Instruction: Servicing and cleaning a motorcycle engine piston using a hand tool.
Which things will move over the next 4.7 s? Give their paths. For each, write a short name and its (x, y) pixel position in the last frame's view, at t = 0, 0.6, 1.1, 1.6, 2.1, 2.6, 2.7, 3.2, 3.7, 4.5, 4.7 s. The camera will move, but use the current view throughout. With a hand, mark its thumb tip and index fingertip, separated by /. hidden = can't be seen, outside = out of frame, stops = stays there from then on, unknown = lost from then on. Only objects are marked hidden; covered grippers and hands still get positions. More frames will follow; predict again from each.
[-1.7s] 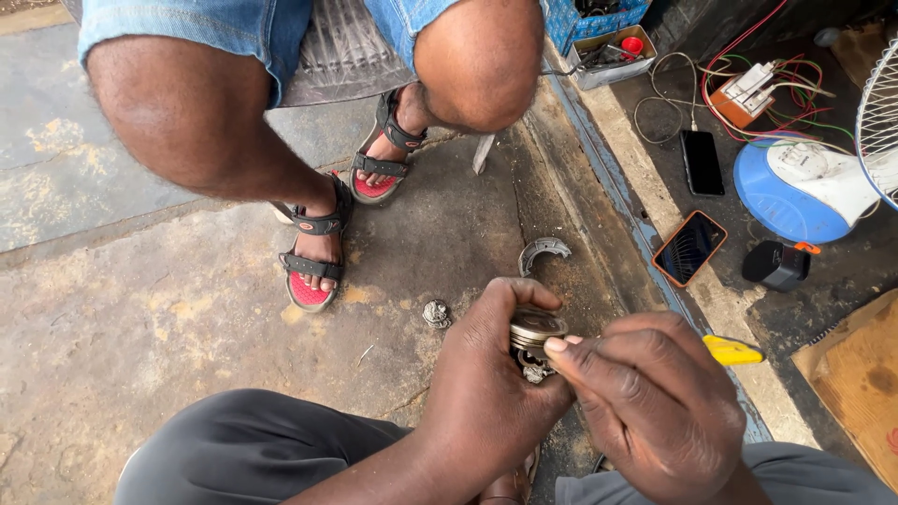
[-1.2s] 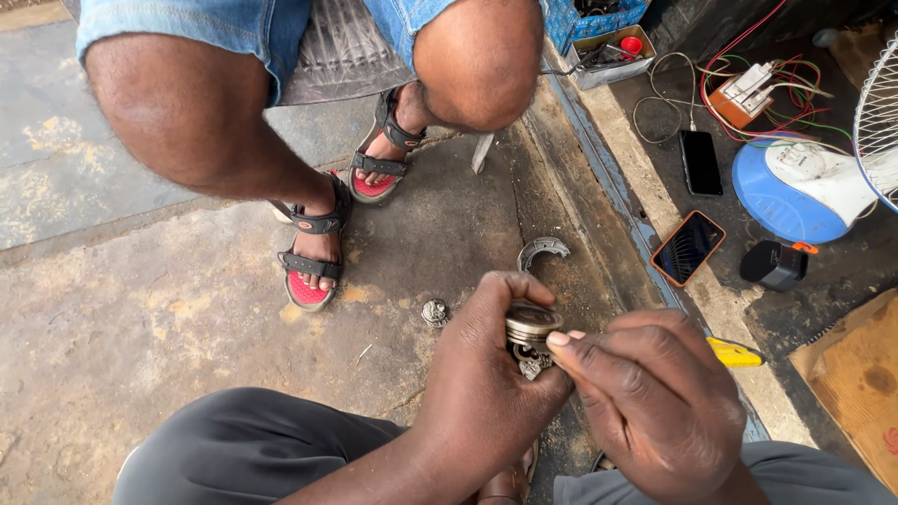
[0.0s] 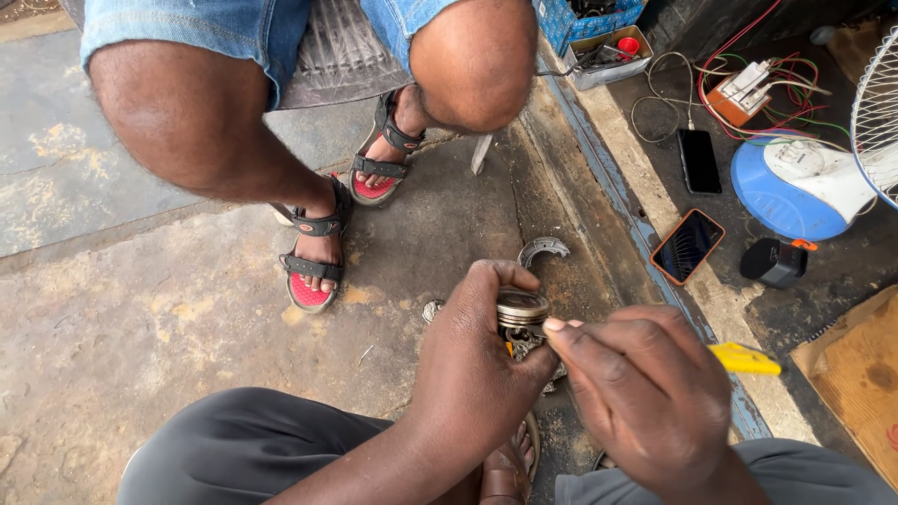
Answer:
yellow utility knife: (730, 358) (735, 350) (726, 344) (720, 344) (731, 346) (740, 350) (741, 349) (744, 349) (748, 352) (738, 361) (752, 350)
left hand: (558, 342)/(525, 287) (570, 346)/(538, 291) (572, 358)/(543, 295) (574, 355)/(542, 293) (554, 356)/(533, 287) (556, 350)/(532, 290) (557, 349)/(531, 289) (563, 354)/(534, 291) (565, 357)/(539, 294) (567, 349)/(539, 294) (551, 330)/(517, 271)
right hand: (556, 347)/(561, 322) (566, 348)/(575, 323) (567, 358)/(569, 333) (567, 356)/(571, 335) (570, 350)/(576, 329) (563, 353)/(575, 334) (566, 352)/(575, 330) (573, 356)/(584, 340) (575, 356)/(589, 345) (557, 363)/(567, 348) (584, 316)/(591, 307)

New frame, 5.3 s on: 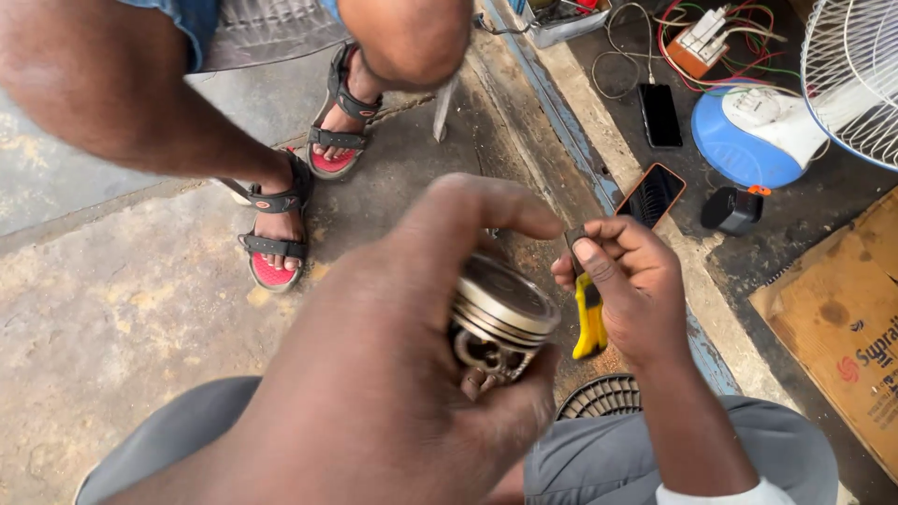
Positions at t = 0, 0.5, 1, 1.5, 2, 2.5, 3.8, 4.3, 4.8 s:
silver metal engine piston: (501, 321) (484, 268) (487, 275) (488, 269) (496, 281) (491, 300) stops
yellow utility knife: (588, 311) (569, 313) (593, 268) (558, 204) (621, 347) (614, 350) (596, 356) stops
left hand: (541, 365)/(533, 221) (519, 309)/(506, 233) (522, 312)/(510, 242) (524, 305)/(513, 234) (524, 314)/(517, 244) (514, 332)/(507, 266) (530, 323)/(510, 262) stops
right hand: (581, 246)/(578, 234) (568, 251)/(566, 224) (589, 228)/(563, 183) (547, 264)/(540, 258) (590, 345)/(597, 313) (552, 344)/(572, 304) (526, 326)/(546, 302) stops

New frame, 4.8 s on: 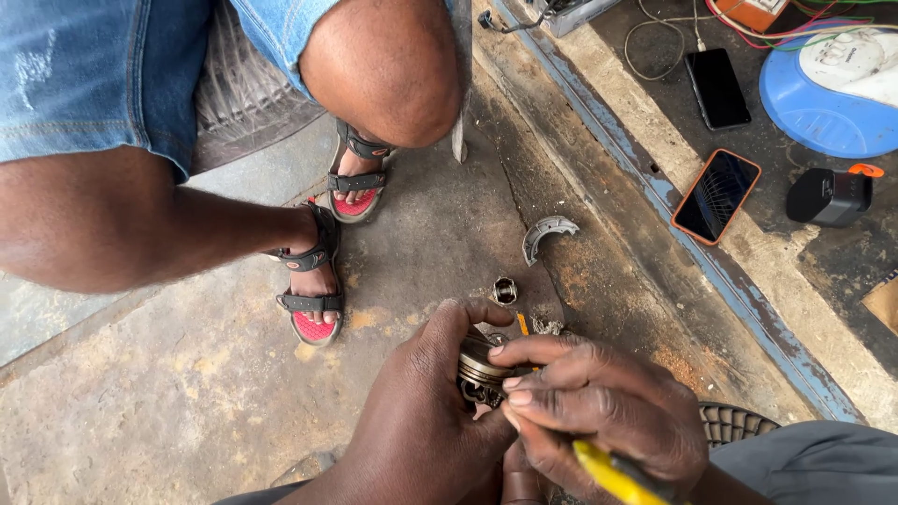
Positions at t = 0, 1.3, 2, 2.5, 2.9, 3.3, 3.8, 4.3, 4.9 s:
yellow utility knife: (598, 464) (601, 474) (597, 467) (615, 471) (609, 471) (607, 481) (610, 475) (606, 478) (631, 469)
left hand: (538, 400)/(505, 324) (533, 409)/(505, 319) (531, 404)/(500, 313) (531, 409)/(505, 314) (539, 412)/(506, 314) (535, 411)/(508, 312) (536, 412)/(503, 298) (537, 407)/(504, 290) (533, 412)/(502, 290)
right hand: (511, 420)/(531, 399) (505, 425)/(524, 402) (508, 421)/(523, 397) (520, 421)/(537, 404) (516, 428)/(526, 404) (510, 430)/(529, 407) (518, 422)/(534, 402) (518, 425)/(533, 405) (534, 422)/(571, 399)

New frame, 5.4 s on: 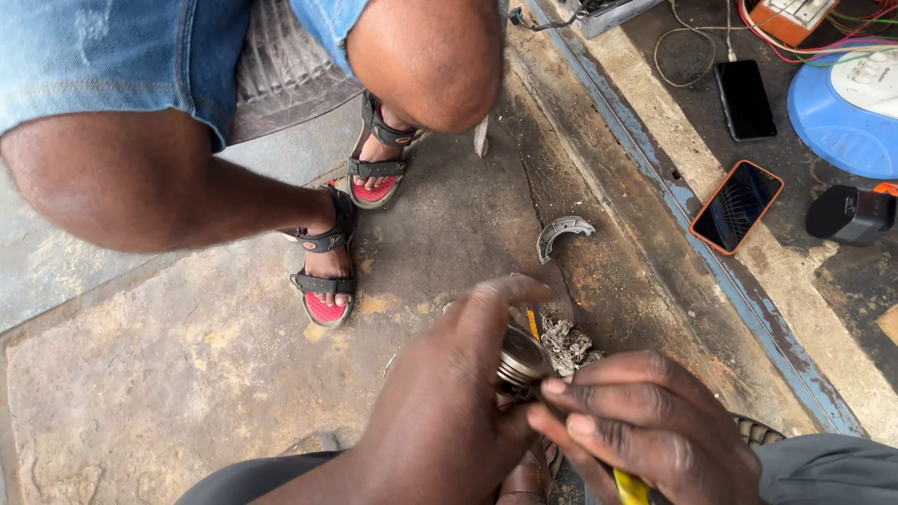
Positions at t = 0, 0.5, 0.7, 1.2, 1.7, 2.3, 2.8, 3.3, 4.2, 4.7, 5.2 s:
silver metal engine piston: (521, 362) (525, 367) (509, 360) (502, 356) (518, 363) (513, 361) (507, 354) (520, 367) (526, 372) (519, 369) (506, 358)
yellow utility knife: (630, 485) (616, 493) (617, 484) (608, 483) (614, 489) (620, 489) (626, 481) (635, 491) (614, 500) (633, 498) (631, 490)
left hand: (549, 411)/(536, 288) (548, 408)/(537, 296) (535, 405)/(524, 295) (537, 401)/(519, 290) (546, 408)/(533, 293) (546, 408)/(527, 283) (543, 403)/(523, 270) (553, 417)/(531, 282) (547, 413)/(538, 297) (544, 415)/(535, 293) (555, 419)/(527, 291)
right hand: (531, 423)/(573, 403) (518, 428)/(562, 410) (517, 423)/(560, 407) (517, 425)/(556, 408) (527, 426)/(565, 405) (531, 426)/(567, 403) (532, 417)/(572, 397) (539, 429)/(574, 411) (516, 439)/(556, 420) (526, 434)/(567, 419) (526, 434)/(565, 415)

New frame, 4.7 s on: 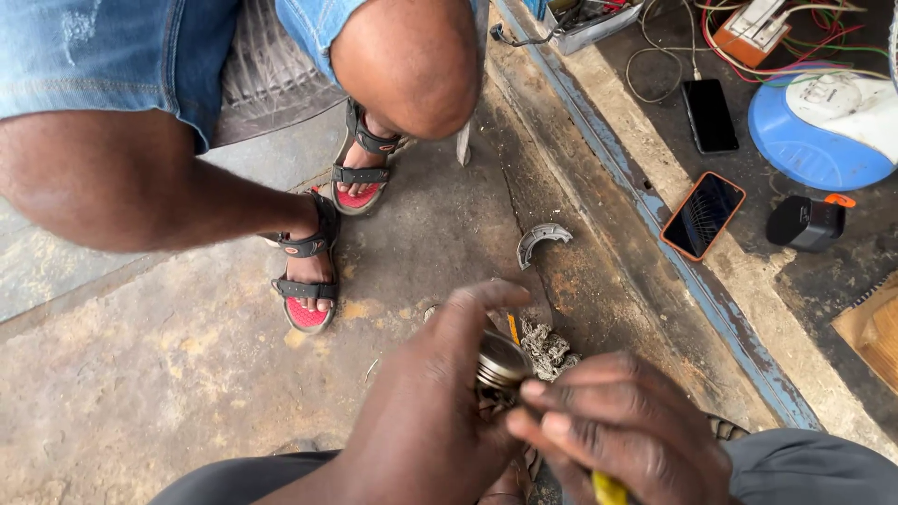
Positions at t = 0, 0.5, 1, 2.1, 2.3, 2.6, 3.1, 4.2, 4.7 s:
yellow utility knife: (608, 488) (606, 481) (607, 484) (602, 486) (612, 486) (615, 487) (626, 480) (629, 466) (644, 464)
left hand: (525, 413)/(517, 293) (535, 415)/(510, 292) (527, 412)/(503, 287) (539, 415)/(512, 289) (540, 417)/(514, 288) (538, 418)/(515, 295) (554, 416)/(519, 297) (552, 417)/(510, 285) (548, 418)/(503, 281)
right hand: (508, 429)/(546, 412) (508, 430)/(544, 408) (516, 434)/(545, 402) (513, 443)/(537, 413) (517, 435)/(546, 411) (530, 440)/(552, 411) (526, 428)/(560, 409) (548, 415)/(566, 401) (554, 407)/(578, 397)

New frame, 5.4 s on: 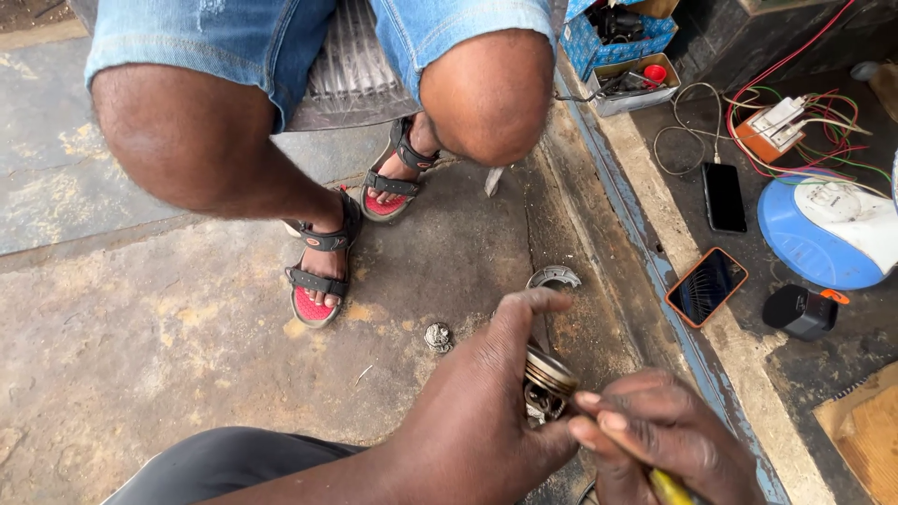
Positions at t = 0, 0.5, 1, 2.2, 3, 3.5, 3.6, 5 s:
silver metal engine piston: (547, 383) (537, 369) (535, 366) (534, 361) (541, 377) (546, 380) (542, 378) (540, 365)
yellow utility knife: (666, 485) (666, 477) (660, 480) (673, 471) (695, 480) (674, 490) (672, 482) (696, 480)
left hand: (584, 431)/(557, 300) (581, 421)/(554, 288) (579, 420)/(553, 286) (575, 415)/(552, 274) (586, 439)/(545, 345) (570, 438)/(547, 352) (568, 427)/(548, 350) (565, 413)/(553, 313)
right hand: (580, 423)/(610, 415) (577, 420)/(603, 407) (569, 415)/(597, 404) (575, 406)/(604, 397) (598, 411)/(626, 399) (578, 419)/(609, 406) (582, 416)/(608, 397) (582, 411)/(613, 390)

